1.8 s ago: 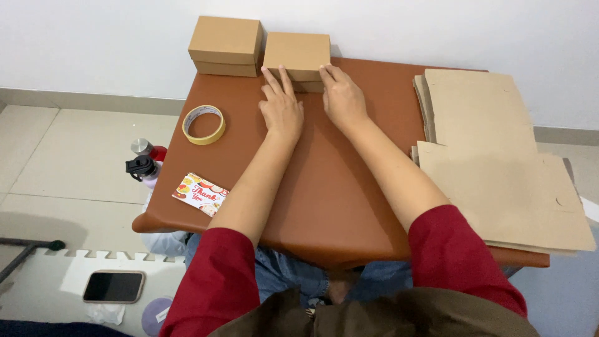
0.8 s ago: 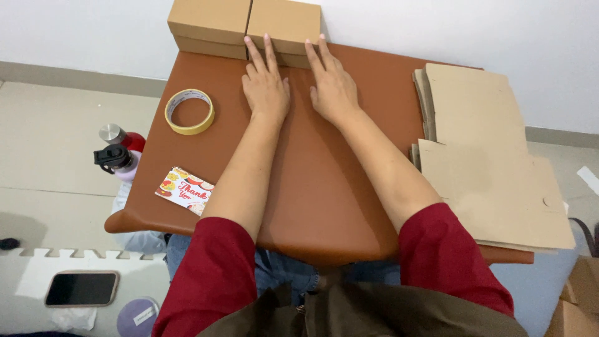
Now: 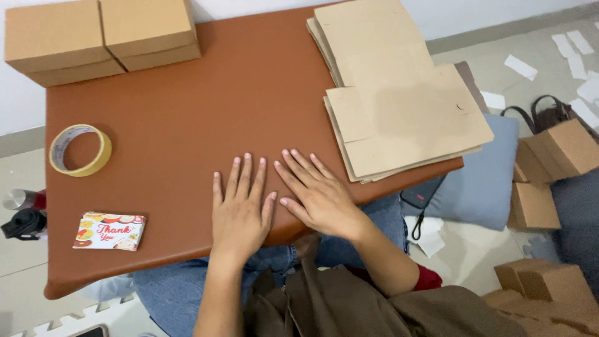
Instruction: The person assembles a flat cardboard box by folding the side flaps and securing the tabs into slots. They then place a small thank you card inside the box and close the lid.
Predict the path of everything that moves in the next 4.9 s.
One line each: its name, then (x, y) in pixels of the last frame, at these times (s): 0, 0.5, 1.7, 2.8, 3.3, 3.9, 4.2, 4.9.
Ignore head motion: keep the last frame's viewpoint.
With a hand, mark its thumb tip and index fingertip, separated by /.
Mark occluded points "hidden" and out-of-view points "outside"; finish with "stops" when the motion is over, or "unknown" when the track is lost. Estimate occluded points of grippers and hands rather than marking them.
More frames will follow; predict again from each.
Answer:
die-cut cardboard box blank: (393, 92) (393, 92) (400, 89) (417, 56) (392, 61) (463, 19) (308, 102) (267, 137)
left hand: (274, 194)/(265, 161) (334, 189)/(336, 165) (357, 178)/(367, 148) (358, 187)/(368, 168) (354, 191)/(371, 164) (356, 190)/(372, 165) (342, 219)/(346, 203) (213, 235)/(200, 206)
right hand: (282, 202)/(275, 167) (347, 176)/(359, 154) (375, 164)/(375, 151) (505, 71)/(491, 76) (432, 119)/(428, 115) (496, 49)/(487, 30) (334, 138)/(322, 133) (321, 202)/(304, 194)

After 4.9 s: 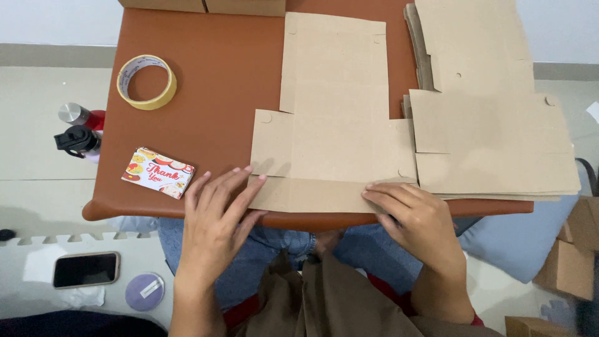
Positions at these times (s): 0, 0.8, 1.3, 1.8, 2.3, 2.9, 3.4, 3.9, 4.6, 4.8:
die-cut cardboard box blank: (335, 122) (312, 107) (310, 116) (315, 114) (313, 116) (319, 142) (307, 137) (309, 140) (295, 150) (293, 152)
left hand: (262, 208)/(262, 177) (245, 175)/(247, 174) (251, 173)/(255, 151) (249, 176)/(258, 141) (302, 215)/(286, 151) (258, 192)/(247, 171) (307, 197)/(284, 157) (269, 143)/(234, 110) (293, 163)/(287, 130) (293, 163)/(288, 131)
right hand: (378, 207)/(364, 194) (354, 170)/(347, 166) (347, 170)/(344, 154) (257, 228)/(260, 176) (330, 218)/(335, 169) (380, 223)/(367, 211) (343, 186)/(355, 157) (332, 198)/(334, 174) (342, 198)/(353, 159) (326, 189)/(335, 151)

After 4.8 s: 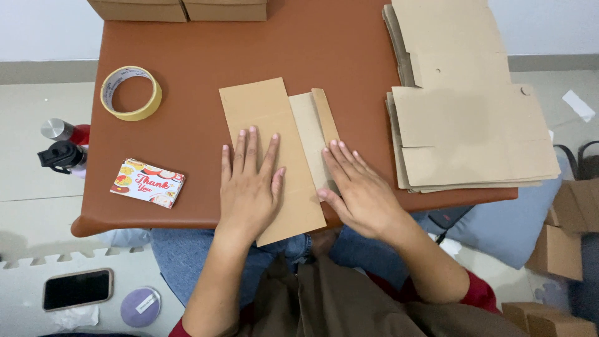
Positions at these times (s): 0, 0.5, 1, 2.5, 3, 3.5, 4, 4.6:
die-cut cardboard box blank: (283, 157) (282, 159) (287, 152) (287, 155) (288, 157) (290, 139) (294, 115) (296, 131)
left hand: (284, 169)/(277, 137) (282, 170)/(276, 138) (323, 196)/(319, 176) (267, 192)/(290, 164) (273, 187)/(266, 146) (275, 199)/(284, 170) (309, 187)/(323, 158) (303, 210)/(313, 204)
right hand: (317, 192)/(324, 154) (310, 163)/(314, 132) (344, 188)/(343, 163) (319, 140)/(315, 121) (310, 225)/(294, 159) (367, 118)/(375, 124) (343, 62)/(347, 36) (382, 192)/(373, 190)

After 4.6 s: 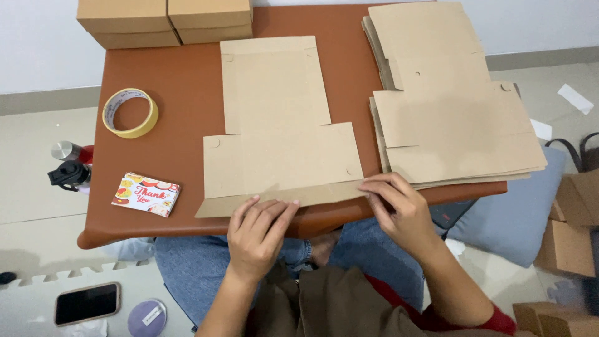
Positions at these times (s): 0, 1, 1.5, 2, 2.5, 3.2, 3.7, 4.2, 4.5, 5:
left hand: (290, 210)/(298, 204) (309, 219)/(307, 197) (251, 233)/(265, 204) (242, 241)/(215, 217) (247, 220)/(239, 204) (266, 207)/(259, 197) (264, 202)/(233, 166) (267, 189)/(264, 161) (262, 145)/(264, 132) (262, 139)/(248, 107)
right hand: (366, 190)/(357, 188) (316, 227)/(315, 193) (318, 223)/(309, 205) (319, 220)/(308, 208) (314, 223)/(305, 211) (325, 213)/(313, 205) (322, 205)/(349, 164) (328, 191)/(308, 166) (314, 143)/(300, 130) (314, 139)/(302, 119)

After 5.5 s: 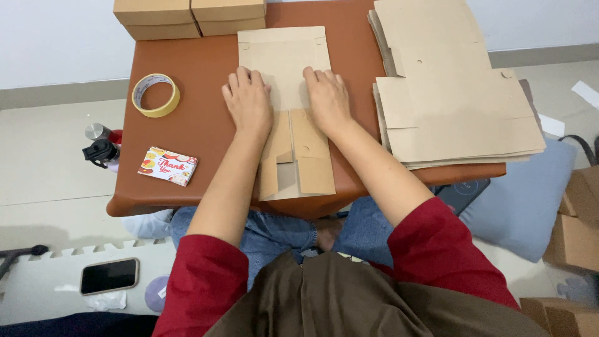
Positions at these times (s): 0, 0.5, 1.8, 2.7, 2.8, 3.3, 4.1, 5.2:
die-cut cardboard box blank: (287, 110) (290, 113) (292, 121) (276, 102) (261, 98) (276, 110) (274, 113) (268, 110)
left hand: (268, 88)/(257, 83) (273, 87)/(262, 62) (278, 69)/(266, 50) (226, 170)/(245, 128) (249, 176)/(257, 141) (306, 160)/(301, 123) (305, 173)/(310, 173) (315, 166)/(315, 175)
right hand: (313, 85)/(307, 80) (312, 90)/(308, 65) (276, 39)/(300, 27) (293, 43)/(268, 30) (266, 39)/(239, 30) (348, 151)/(348, 123) (347, 170)/(347, 169) (323, 159)/(325, 162)

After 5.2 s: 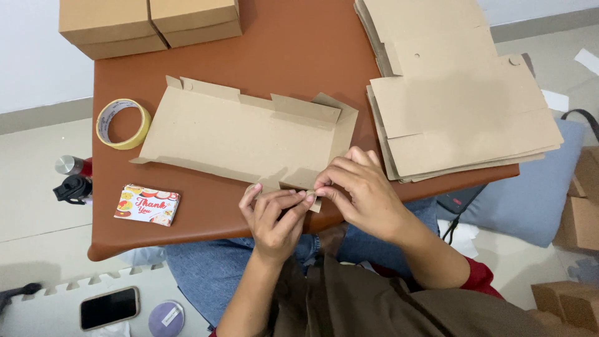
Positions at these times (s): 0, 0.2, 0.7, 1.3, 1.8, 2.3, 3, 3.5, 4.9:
die-cut cardboard box blank: (248, 139) (248, 138) (243, 137) (253, 140) (254, 148) (263, 146) (295, 153) (287, 154) (278, 144)
left hand: (309, 196)/(310, 205) (311, 195)/(311, 206) (307, 192)/(308, 204) (306, 204)/(306, 205) (306, 227)/(308, 216) (301, 228)/(316, 231) (285, 261)/(266, 235) (290, 254)/(287, 268) (298, 217)/(293, 222)
right hand: (316, 189)/(319, 192) (316, 189)/(317, 193) (313, 191)/(313, 193) (317, 198)/(315, 203) (314, 209)/(318, 208) (315, 221)/(325, 215) (334, 196)/(333, 191) (338, 191)/(337, 193) (305, 226)/(308, 225)

